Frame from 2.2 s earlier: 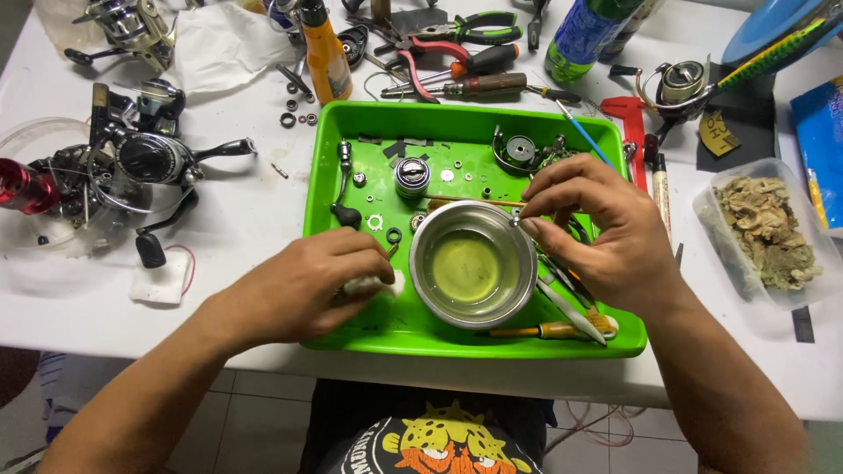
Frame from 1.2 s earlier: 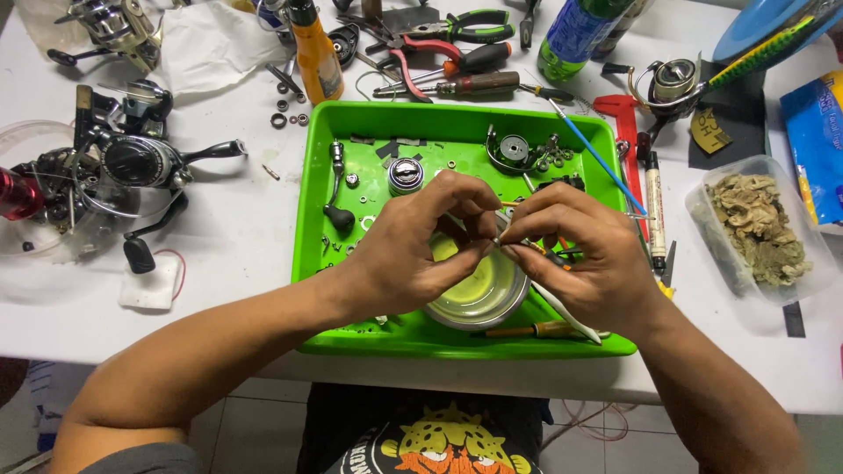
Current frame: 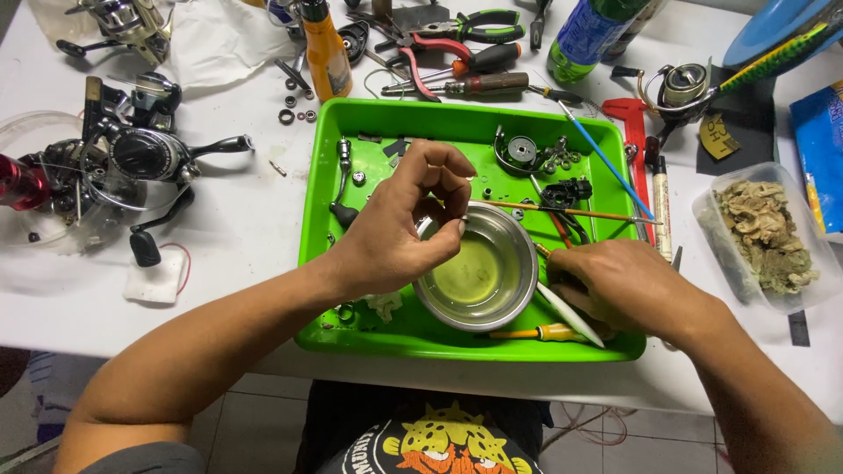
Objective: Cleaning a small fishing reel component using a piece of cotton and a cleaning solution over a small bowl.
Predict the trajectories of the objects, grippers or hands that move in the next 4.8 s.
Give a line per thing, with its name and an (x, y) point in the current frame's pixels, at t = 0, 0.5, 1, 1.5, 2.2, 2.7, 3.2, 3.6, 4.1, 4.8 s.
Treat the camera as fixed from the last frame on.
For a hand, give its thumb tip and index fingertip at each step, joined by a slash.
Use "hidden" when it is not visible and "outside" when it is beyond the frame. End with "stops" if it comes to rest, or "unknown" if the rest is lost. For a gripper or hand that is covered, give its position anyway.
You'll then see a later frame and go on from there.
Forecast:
small silver reel part: (464, 224) (483, 233) (486, 237) (489, 246) (496, 239) (502, 233) stops
small grey-green scrubbing scrap: hidden (535, 228) (498, 233) (495, 242) (503, 241) (505, 229) (500, 237) (504, 229) (499, 234) (502, 227)
left hand: (458, 226)/(466, 176) (477, 238)/(489, 186) (479, 240)/(474, 190) (485, 248)/(476, 201) (501, 250)/(489, 188) (496, 234)/(469, 178) (498, 246)/(479, 190) (496, 235)/(470, 182) (500, 239)/(474, 186) (493, 229)/(465, 183)
right hand: (553, 287)/(570, 284) (541, 251)/(535, 221) (518, 243)/(514, 228) (500, 246)/(502, 242) (518, 244)/(506, 253) (513, 231)/(503, 245) (510, 239)/(510, 256) (510, 242)/(503, 250) (506, 236)/(507, 253) (508, 238)/(501, 250)

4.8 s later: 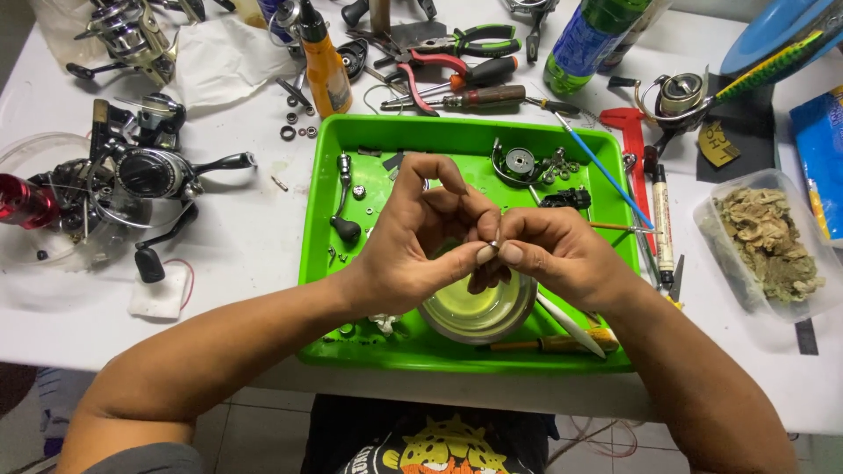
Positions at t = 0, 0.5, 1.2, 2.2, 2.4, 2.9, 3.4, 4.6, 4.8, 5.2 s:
small silver reel part: (494, 245) (493, 243) (495, 245) (493, 239) (494, 244) (493, 234) (486, 229) hidden hidden hidden
left hand: (487, 244)/(459, 199) (487, 244)/(458, 197) (491, 247)/(462, 204) (487, 242)/(456, 191) (491, 247)/(460, 199) (479, 239)/(463, 184) (476, 235)/(478, 185) (492, 260)/(472, 201) (496, 263)/(477, 209) (492, 257)/(461, 198)
right hand: (504, 252)/(498, 263) (505, 253)/(496, 267) (503, 246)/(497, 267) (506, 248)/(490, 261) (501, 244)/(499, 265) (509, 253)/(498, 269) (517, 239)/(500, 262) (503, 253)/(496, 274) stops

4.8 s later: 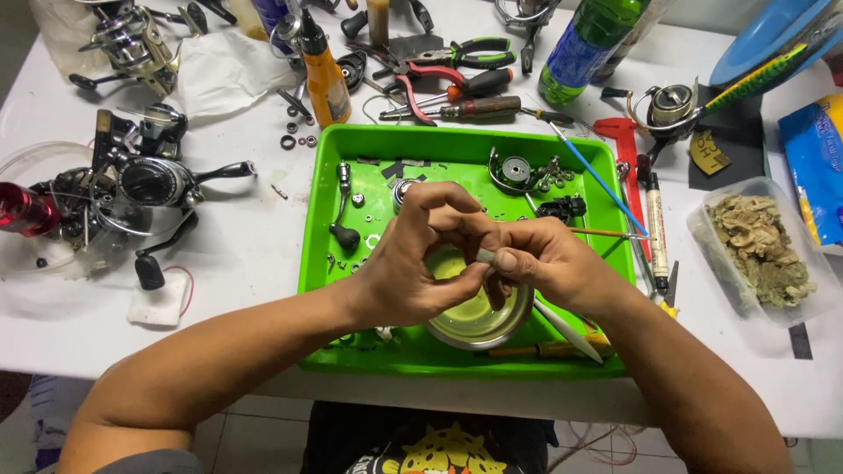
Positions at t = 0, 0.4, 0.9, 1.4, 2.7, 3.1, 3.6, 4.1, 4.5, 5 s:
small silver reel part: hidden hidden hidden hidden (488, 232) (487, 230) (491, 243) (491, 251) hidden hidden
small grey-green scrubbing scrap: (486, 257) (488, 256) (488, 259) (491, 257) (493, 237) (498, 232) (496, 240) (496, 248) stops
left hand: (493, 267)/(473, 215) (489, 261)/(459, 203) (492, 269)/(464, 216) (491, 263)/(460, 213) (477, 237)/(455, 192) (477, 230)/(482, 206) (487, 249)/(478, 197) (497, 263)/(467, 208) (500, 265)/(473, 217) (488, 252)/(460, 212)
right hand: (498, 260)/(490, 283) (499, 257)/(491, 278) (501, 261)/(491, 285) (507, 262)/(484, 281) (508, 243)/(495, 257) (507, 238)/(495, 251) (496, 246)/(487, 269) (495, 255)/(488, 275) stops

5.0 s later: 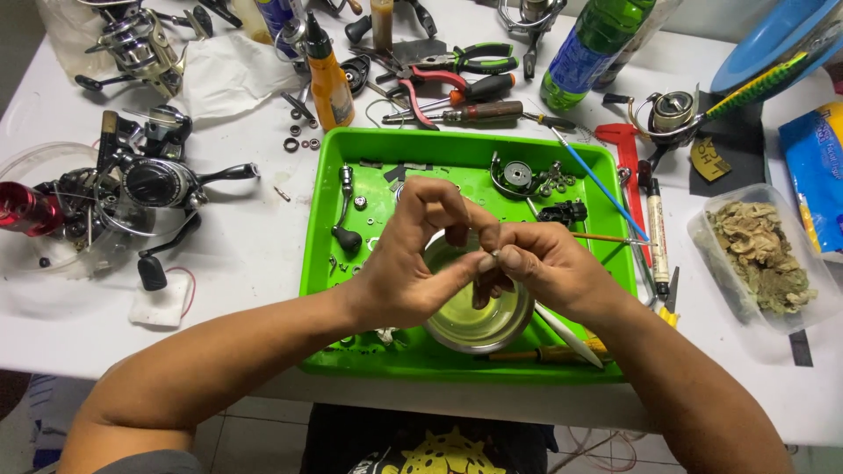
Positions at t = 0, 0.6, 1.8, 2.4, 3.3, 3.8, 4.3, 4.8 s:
small grey-green scrubbing scrap: (497, 254) (499, 252) (498, 232) (494, 246) (493, 251) (494, 265) stops
left hand: (491, 256)/(463, 216) (494, 259)/(467, 217) (478, 229)/(480, 202) (489, 251)/(483, 210) (485, 249)/(486, 209) (490, 258)/(492, 206) (494, 266)/(492, 199) (491, 270)/(483, 200)
right hand: (495, 256)/(488, 282) (499, 252)/(490, 276) (513, 234)/(501, 233) (490, 253)/(493, 254) (495, 248)/(487, 246) (487, 269)/(489, 266) (489, 274)/(495, 269) (492, 270)/(494, 271)

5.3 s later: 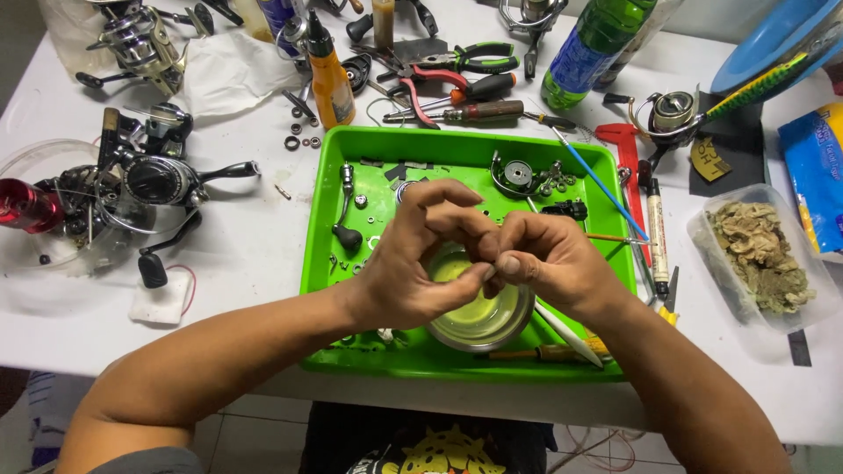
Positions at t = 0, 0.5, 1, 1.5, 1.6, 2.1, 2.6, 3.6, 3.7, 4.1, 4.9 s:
small silver reel part: hidden hidden (482, 226) (490, 239) (489, 239) hidden hidden hidden (489, 243) stops
small grey-green scrubbing scrap: (495, 266) (498, 260) (503, 241) (503, 243) (503, 243) (495, 256) (488, 255) (488, 252) (493, 241) stops
left hand: (490, 267)/(481, 199) (491, 267)/(482, 191) (478, 229)/(490, 196) (483, 243)/(485, 177) (484, 244)/(481, 172) (490, 261)/(482, 203) (489, 261)/(481, 206) (487, 258)/(476, 195) (485, 249)/(471, 180) (486, 250)/(470, 177) (486, 250)/(465, 187)
right hand: (491, 264)/(497, 271) (494, 263)/(500, 267) (511, 247)/(509, 239) (508, 248)/(505, 241) (505, 251)/(504, 244) (495, 262)/(494, 264) (490, 262)/(489, 265) (493, 250)/(490, 263) stops

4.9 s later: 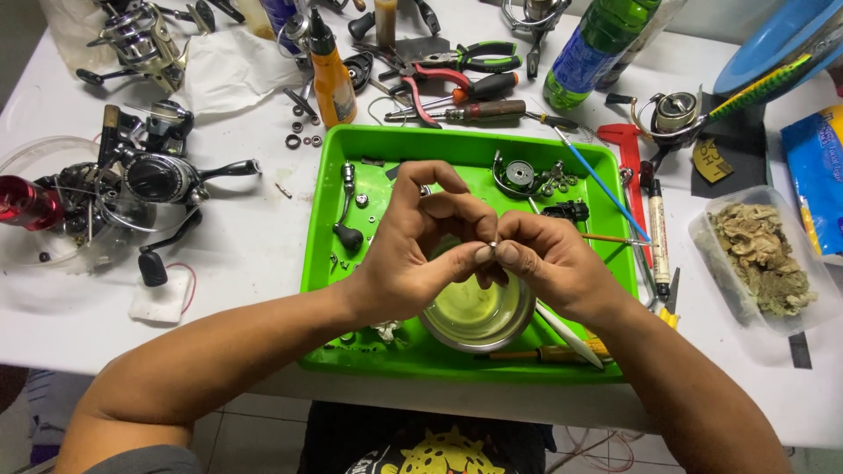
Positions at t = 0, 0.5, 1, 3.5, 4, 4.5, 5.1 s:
small grey-green scrubbing scrap: (497, 241) (498, 255) (499, 255) hidden (515, 256) (521, 257) (504, 278)
left hand: (487, 251)/(467, 188) (491, 258)/(470, 206) (492, 257)/(466, 204) (475, 239)/(484, 219) (492, 260)/(495, 250) (499, 265)/(490, 205) (498, 279)/(481, 224)

